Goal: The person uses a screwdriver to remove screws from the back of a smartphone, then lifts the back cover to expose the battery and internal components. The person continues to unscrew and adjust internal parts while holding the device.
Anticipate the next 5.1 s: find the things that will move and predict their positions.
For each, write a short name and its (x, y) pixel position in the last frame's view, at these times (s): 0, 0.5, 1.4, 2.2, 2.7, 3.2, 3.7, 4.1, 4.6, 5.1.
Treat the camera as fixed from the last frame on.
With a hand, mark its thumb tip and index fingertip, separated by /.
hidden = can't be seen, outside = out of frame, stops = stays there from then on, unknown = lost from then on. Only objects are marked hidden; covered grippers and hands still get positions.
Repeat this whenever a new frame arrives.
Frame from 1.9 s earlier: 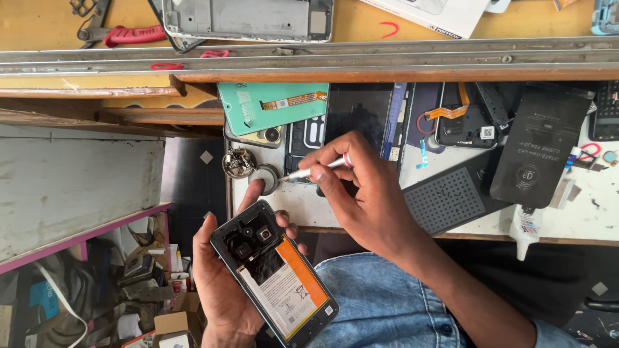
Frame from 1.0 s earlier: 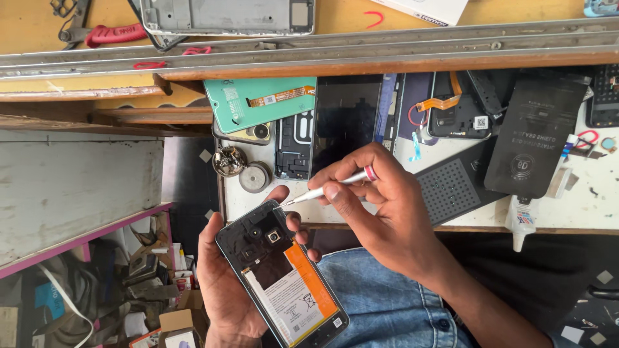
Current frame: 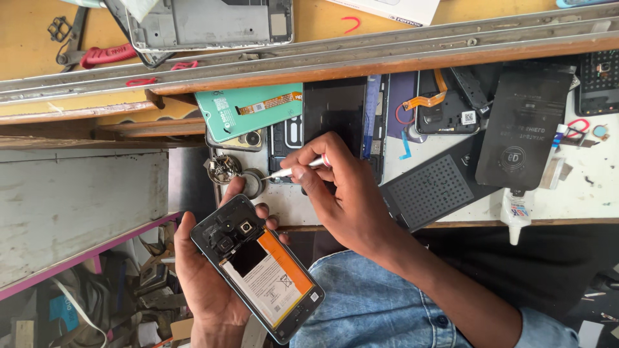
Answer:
smartphone with exposed orange and white battery: (257, 269) (273, 270) (286, 270) (291, 268) (293, 267) (295, 266) (296, 267) (297, 268) (386, 295) (417, 284)
silver screwdriver with pink cap: (297, 169) (305, 182) (316, 189) hidden hidden hidden hidden hidden (504, 235) (555, 240)
left hand: (186, 215)/(241, 178) (207, 221)/(252, 186) (224, 220)/(265, 188) (230, 220)/(271, 188) (233, 218)/(274, 187) (235, 217)/(275, 186) (236, 219)/(275, 188) (237, 220)/(276, 187) (335, 215)/(421, 225) (374, 205)/(458, 219)
right hand: (296, 168)/(301, 163) (302, 180)/(309, 175) (309, 192)/(319, 187) (307, 198)/(314, 193) (308, 195)/(315, 192) (310, 192)/(316, 187) (314, 192)/(317, 190) (330, 197)/(332, 192) (507, 233)/(537, 211) (561, 236)/(597, 221)

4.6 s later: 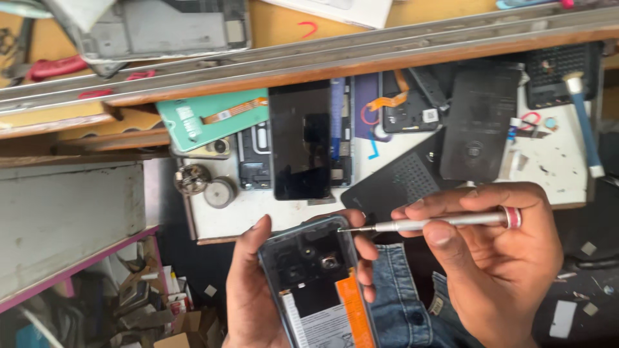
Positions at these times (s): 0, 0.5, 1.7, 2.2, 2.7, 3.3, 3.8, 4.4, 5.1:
smartphone with exposed orange and white battery: (317, 302) (352, 286) (363, 285) (370, 281) (374, 282) (377, 282) (404, 265) (485, 235) (444, 201)
silver screwdriver with pink cap: (435, 223) (486, 224) (499, 233) (508, 244) (505, 238) (511, 244) (472, 297) (470, 294) (469, 291)
left hand: (259, 217)/(357, 220) (303, 202)/(396, 210) (314, 200)/(403, 207) (327, 206)/(401, 210) (330, 202)/(408, 208) (332, 202)/(410, 207) (345, 180)/(437, 176) (368, 132)/(462, 111) (376, 135)/(445, 112)
right hand: (437, 221)/(467, 195) (490, 220)/(527, 201) (495, 228)/(548, 212) (496, 239)/(550, 223) (503, 231)/(549, 216) (510, 237)/(558, 223) (452, 327)/(417, 269) (517, 268)/(521, 226) (477, 256)/(467, 224)

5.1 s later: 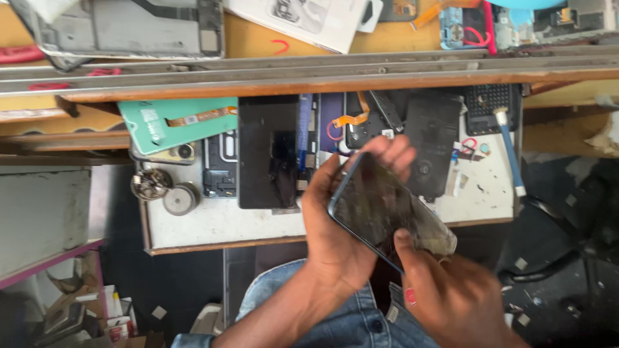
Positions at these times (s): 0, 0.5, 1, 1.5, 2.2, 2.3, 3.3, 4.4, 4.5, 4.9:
smartphone with exposed orange and white battery: (390, 215) (378, 214) (372, 243) (292, 239) (304, 211) (306, 210) (319, 274) (348, 267) stops
silver screwdriver with pink cap: (411, 295) (396, 294) (434, 272) (436, 279) (376, 294) (383, 290) hidden (453, 239) (453, 239) (447, 239)
left hand: (332, 155)/(389, 139) (324, 164)/(375, 144) (288, 169)/(378, 148) (179, 164)/(277, 147) (179, 186)/(252, 128) (175, 190)/(248, 133) (262, 198)/(362, 228) (303, 199)/(381, 209) (304, 198)/(380, 210) (305, 199)/(377, 211)
right hand: (418, 264)/(409, 235) (406, 260)/(394, 236) (413, 282)/(386, 232) (420, 251)/(428, 231) (356, 298)/(353, 304) (367, 289)/(359, 301) (448, 226)/(451, 200) (480, 245)/(519, 242) (477, 244)/(516, 244) (466, 241)/(504, 234)

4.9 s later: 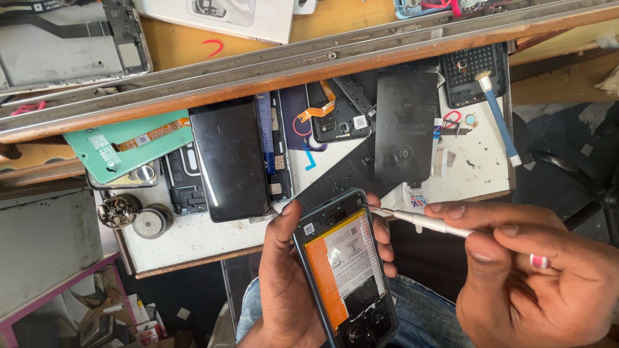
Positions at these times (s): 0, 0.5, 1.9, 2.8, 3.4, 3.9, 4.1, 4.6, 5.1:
smartphone with exposed orange and white battery: (345, 273) (349, 280) (341, 275) (336, 270) (338, 270) (337, 270) (331, 266) (342, 272) (343, 272)
silver screwdriver with pink cap: (457, 232) (463, 232) (427, 205) (433, 199) (430, 205) (426, 207) (427, 196) (438, 202) (441, 197)
left hand: (288, 202)/(374, 203) (303, 214)/(380, 212) (290, 195)/(367, 211) (286, 194)/(365, 207) (291, 196)/(366, 209) (293, 193)/(366, 208) (285, 190)/(363, 206) (303, 189)/(376, 212) (301, 192)/(374, 215)
right hand: (479, 233)/(527, 220) (449, 224)/(484, 214) (420, 205)/(450, 188) (435, 198)/(470, 183) (420, 198)/(456, 187) (412, 208)/(449, 201) (413, 199)/(455, 178) (430, 200)/(469, 185) (423, 197)/(464, 186)

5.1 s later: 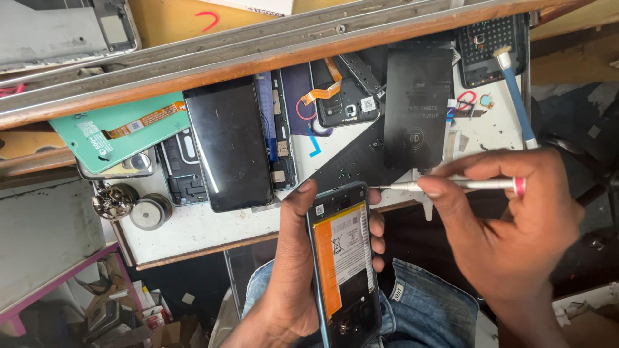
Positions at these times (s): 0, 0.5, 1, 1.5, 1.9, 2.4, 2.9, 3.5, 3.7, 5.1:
smartphone with exposed orange and white battery: (344, 264) (337, 267) (337, 267) (337, 264) (344, 269) (344, 266) (351, 276) (353, 276) (353, 277) (357, 275)
silver screwdriver with pink cap: (449, 186) (446, 187) (444, 179) (463, 194) (436, 216) (431, 228) (420, 235) (431, 219) (432, 222) (451, 225)
left hand: (299, 182)/(377, 204) (292, 186)/(372, 207) (290, 183)/(372, 205) (288, 182)/(370, 200) (293, 183)/(381, 205) (298, 189)/(374, 203) (313, 192)/(382, 230) (310, 191)/(385, 221) (313, 189)/(388, 220) (319, 189)/(393, 216)
right hand: (430, 186)/(475, 173) (435, 187)/(465, 177) (430, 172)/(469, 150) (468, 184)/(506, 174) (444, 205)/(475, 192) (417, 218)/(463, 209) (400, 255)/(429, 236) (411, 218)/(444, 189) (404, 213)/(450, 184) (434, 229)/(471, 212)

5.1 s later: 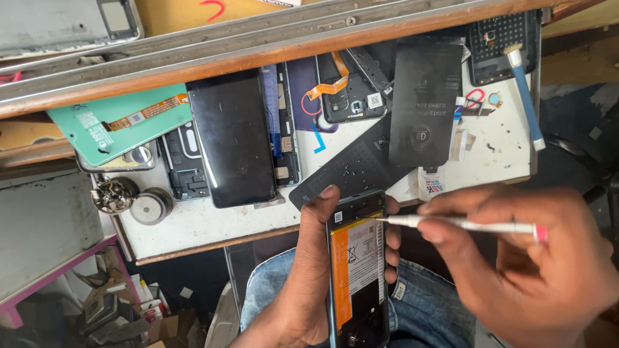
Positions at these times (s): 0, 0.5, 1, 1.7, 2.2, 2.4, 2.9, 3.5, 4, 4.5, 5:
silver screwdriver with pink cap: (457, 225) (443, 234) (450, 223) (456, 219) (454, 221) (453, 222) (445, 207) (449, 206) (459, 204) (456, 205) (460, 217)
left hand: (321, 186)/(395, 214) (313, 185)/(391, 228) (310, 184)/(390, 216) (306, 184)/(385, 220) (308, 182)/(387, 213) (308, 185)/(385, 217) (315, 190)/(384, 221) (315, 184)/(388, 217) (320, 182)/(395, 216) (319, 178)/(392, 213) (325, 180)/(395, 212)
right hand: (438, 229)/(478, 212) (424, 229)/(472, 209) (438, 222)/(482, 201) (457, 216)/(501, 197) (447, 211)/(492, 194) (440, 211)/(484, 193) (428, 218)/(468, 190) (439, 208)/(468, 203) (449, 205)/(493, 182) (448, 210)/(496, 192) (459, 210)/(512, 199)

